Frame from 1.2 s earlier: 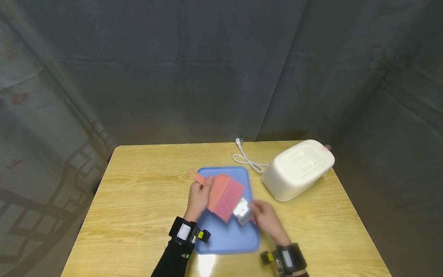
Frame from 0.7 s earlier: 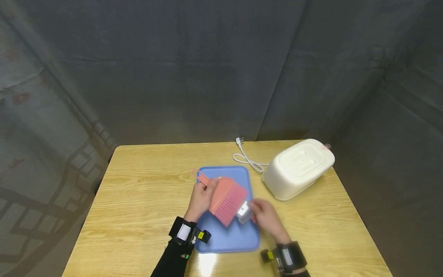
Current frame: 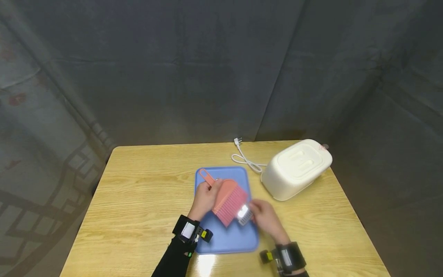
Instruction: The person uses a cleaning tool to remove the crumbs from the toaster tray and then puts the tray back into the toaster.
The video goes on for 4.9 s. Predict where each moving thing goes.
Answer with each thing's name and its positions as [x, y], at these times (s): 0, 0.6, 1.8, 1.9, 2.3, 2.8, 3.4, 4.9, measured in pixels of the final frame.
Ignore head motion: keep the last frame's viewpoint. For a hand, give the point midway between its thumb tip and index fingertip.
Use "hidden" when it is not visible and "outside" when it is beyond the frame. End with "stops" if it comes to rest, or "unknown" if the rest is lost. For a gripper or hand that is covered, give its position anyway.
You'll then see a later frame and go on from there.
pink hand brush: [227, 199] [224, 197] [216, 192] [214, 191] [213, 191] [210, 190] [207, 191] [223, 194]
silver metal crumb tray: [243, 214] [241, 212] [239, 208] [238, 207] [238, 206] [239, 203] [238, 201] [244, 209]
left hand: [222, 188] [218, 186] [208, 182] [207, 181] [204, 182] [201, 183] [199, 185] [215, 185]

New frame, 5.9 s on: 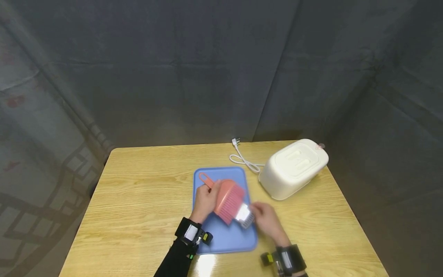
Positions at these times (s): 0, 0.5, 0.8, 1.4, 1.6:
pink hand brush: [226, 199] [222, 196] [219, 195] [212, 192] [211, 191]
left hand: [221, 190] [217, 187] [213, 186] [206, 183] [205, 183]

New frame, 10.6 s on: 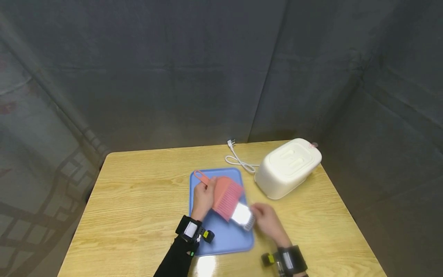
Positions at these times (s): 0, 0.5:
pink hand brush: [224, 195] [216, 191]
left hand: [217, 186] [208, 182]

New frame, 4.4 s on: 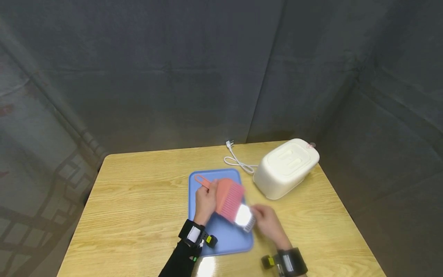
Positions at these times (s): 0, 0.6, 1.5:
pink hand brush: [226, 198] [215, 192] [204, 187]
silver metal crumb tray: [244, 217] [238, 213] [235, 210]
left hand: [218, 189] [205, 184] [194, 180]

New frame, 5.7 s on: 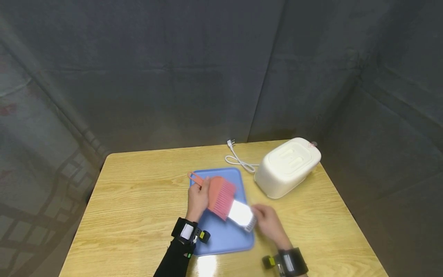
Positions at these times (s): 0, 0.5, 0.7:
pink hand brush: [219, 195] [208, 191] [206, 190]
left hand: [210, 186] [199, 184] [197, 183]

